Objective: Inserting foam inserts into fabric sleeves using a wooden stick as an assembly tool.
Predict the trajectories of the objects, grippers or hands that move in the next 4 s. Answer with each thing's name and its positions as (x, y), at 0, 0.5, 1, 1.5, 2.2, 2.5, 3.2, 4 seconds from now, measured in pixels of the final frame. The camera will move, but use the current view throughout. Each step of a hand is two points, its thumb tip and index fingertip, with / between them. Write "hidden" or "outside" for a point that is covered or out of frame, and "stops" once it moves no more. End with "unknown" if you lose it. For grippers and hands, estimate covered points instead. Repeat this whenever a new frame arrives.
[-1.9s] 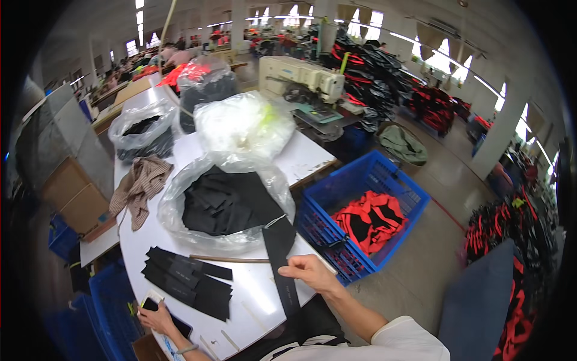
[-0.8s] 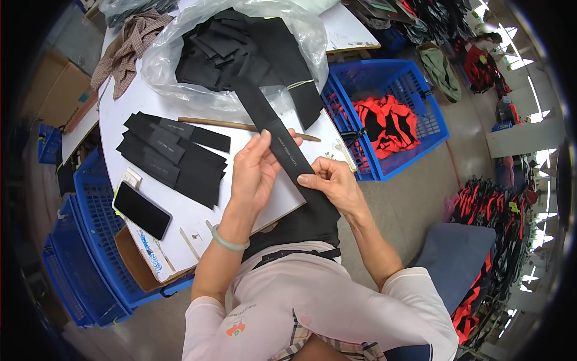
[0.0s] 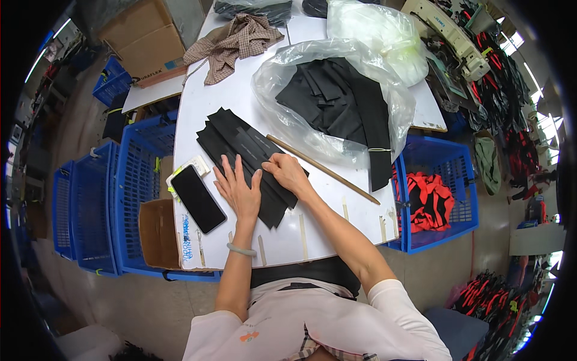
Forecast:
long black fabric strip with label sleeve: (259, 150) (267, 132) stops
tied bundle of black fabric strips: (375, 126) (375, 126) (375, 126) (375, 126) (375, 126) (378, 132) (373, 132) (401, 131)
left hand: (258, 173)/(237, 157) (259, 162)/(249, 145) (257, 159)/(241, 145) (324, 155)/(325, 139) (335, 136)/(333, 126) (331, 134)/(327, 125) (350, 136)/(341, 126) (377, 122)/(379, 118)
right hand: (265, 167)/(273, 171) (307, 163)/(315, 157) (364, 130)/(371, 121) (348, 127)/(356, 118) (355, 146)/(354, 139) (372, 128)/(379, 129) (365, 132)/(388, 113) (394, 119)/(397, 111)

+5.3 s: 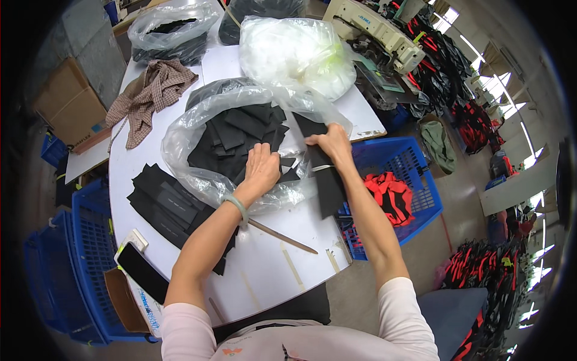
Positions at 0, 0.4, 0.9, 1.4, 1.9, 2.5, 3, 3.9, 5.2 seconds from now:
small black fabric sleeve: hidden hidden hidden hidden hidden hidden hidden (305, 165) (230, 190)
tied bundle of black fabric strips: (321, 161) (315, 158) (315, 161) (314, 163) (314, 160) (311, 161) (313, 157) (322, 151) (292, 151)
left hand: (271, 166)/(274, 161) (271, 159)/(271, 156) (294, 174)/(292, 172) (292, 176)/(293, 165) (299, 174)/(298, 165) (284, 176)/(280, 166) (269, 168)/(273, 155) (304, 175)/(297, 170) (223, 161)/(238, 169)
right hand: (312, 142)/(327, 137) (308, 148)/(320, 139) (306, 149)/(319, 143) (305, 150)/(317, 144) (305, 149)/(317, 143) (304, 148)/(316, 143) (304, 140)/(313, 137) (313, 141)/(322, 132) (298, 147)/(310, 136)

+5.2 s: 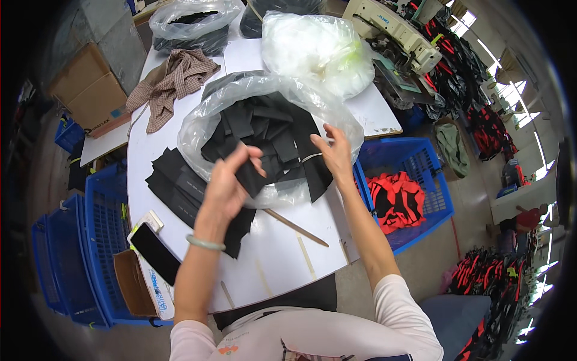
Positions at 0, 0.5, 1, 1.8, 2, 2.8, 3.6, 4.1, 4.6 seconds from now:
small black fabric sleeve: (248, 173) (294, 220) (309, 225) (306, 226) (303, 229) (318, 221) (305, 233) (314, 224) (291, 211)
left hand: (243, 145)/(257, 154) (294, 215)/(302, 210) (302, 217)/(310, 214) (307, 226)/(309, 221) (304, 226)/(307, 222) (323, 238)/(317, 222) (301, 237)/(301, 237) (307, 228)/(309, 224) (295, 224)/(294, 227)
right hand: (315, 137)/(326, 127) (316, 232)/(312, 229) (332, 247)/(338, 225) (329, 239)/(328, 226) (331, 239)/(327, 229) (330, 235)/(329, 227) (307, 231)/(310, 238) (323, 229)/(328, 219) (316, 231)/(315, 214)

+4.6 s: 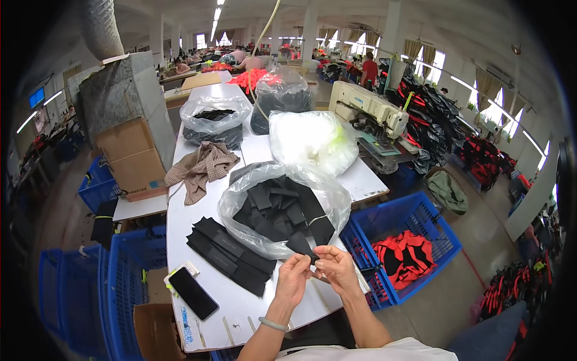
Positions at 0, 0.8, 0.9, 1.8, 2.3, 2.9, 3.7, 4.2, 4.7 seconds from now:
small black fabric sleeve: (303, 248) (301, 256) (302, 258) (295, 274) (289, 266) (297, 269) (300, 261) (309, 271) (325, 276)
left hand: (306, 257)/(306, 260) (291, 252)/(291, 264) (294, 253)/(293, 265) (290, 266)/(294, 273) (277, 265)/(284, 261) (288, 270)/(290, 271) (288, 272)/(297, 273) (297, 279)/(304, 270) (306, 276)/(316, 270)
right hand: (322, 260)/(320, 249) (311, 264)/(308, 247) (314, 265)/(309, 248) (301, 278)/(294, 259) (293, 267)/(291, 257) (295, 273)/(301, 268) (313, 269)/(315, 259) (322, 271)/(327, 262) (330, 277)/(323, 277)

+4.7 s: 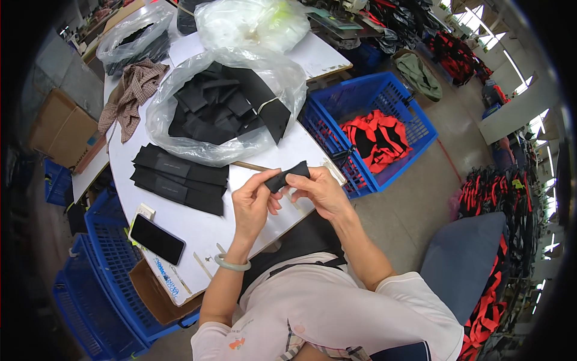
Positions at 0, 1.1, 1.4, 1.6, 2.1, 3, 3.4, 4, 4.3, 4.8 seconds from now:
small black fabric sleeve: (288, 177) (267, 189) (260, 181) (257, 182) (254, 181) (244, 186) (230, 188) (201, 183) (190, 182) (199, 174)
wooden stick: (257, 168) (257, 168) (257, 168) (257, 168) (257, 168) (257, 168) (257, 168) (257, 174) (269, 202) (260, 203)
left hand: (263, 181)/(275, 171) (271, 178)/(282, 172) (258, 166)/(274, 182) (246, 162)/(264, 178) (233, 158)/(246, 174) (239, 163)/(244, 177) (225, 168)/(229, 181) (188, 164)/(197, 177) (175, 164)/(186, 175) (194, 153)/(205, 171)
right hand: (293, 177)/(286, 178) (267, 197)/(272, 215) (268, 185)/(263, 205) (277, 180)/(277, 196) (263, 186)/(273, 190) (259, 205)/(254, 198) (259, 211)/(242, 196) (283, 185)/(287, 178) (334, 221)/(329, 213) (321, 223)/(312, 211)

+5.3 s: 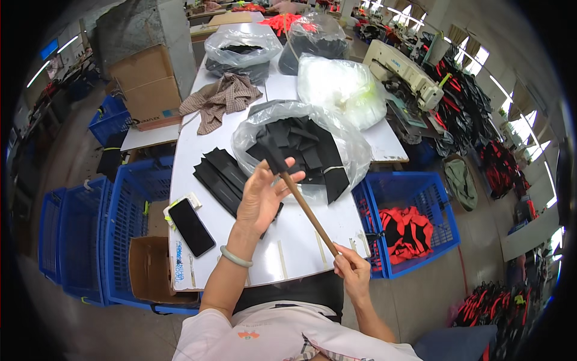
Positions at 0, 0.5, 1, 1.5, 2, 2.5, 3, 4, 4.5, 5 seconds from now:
small black fabric sleeve: (273, 155) (305, 193) (275, 171) (291, 178) (290, 183) (243, 174) (294, 223) (294, 210) (278, 184) hidden
wooden stick: (308, 212) (302, 165) (288, 192) (294, 187) (297, 200) (326, 235) (325, 231) (325, 221) stops
left hand: (268, 171)/(282, 160) (315, 187)/(319, 208) (286, 167)/(297, 194) (291, 176)/(298, 206) (280, 173)/(300, 186) (242, 165)/(250, 175) (298, 218)/(294, 228) (302, 197)/(309, 202) (291, 175)/(294, 176) (323, 192)/(334, 180)
right hand: (337, 259)/(335, 246) (324, 251)/(319, 239) (335, 250)/(329, 238) (322, 256)/(315, 243) (321, 256)/(306, 259) (355, 262)/(355, 262) (310, 212)/(306, 208) (322, 172)/(337, 162) (334, 174)/(333, 171) (336, 134)/(335, 132)

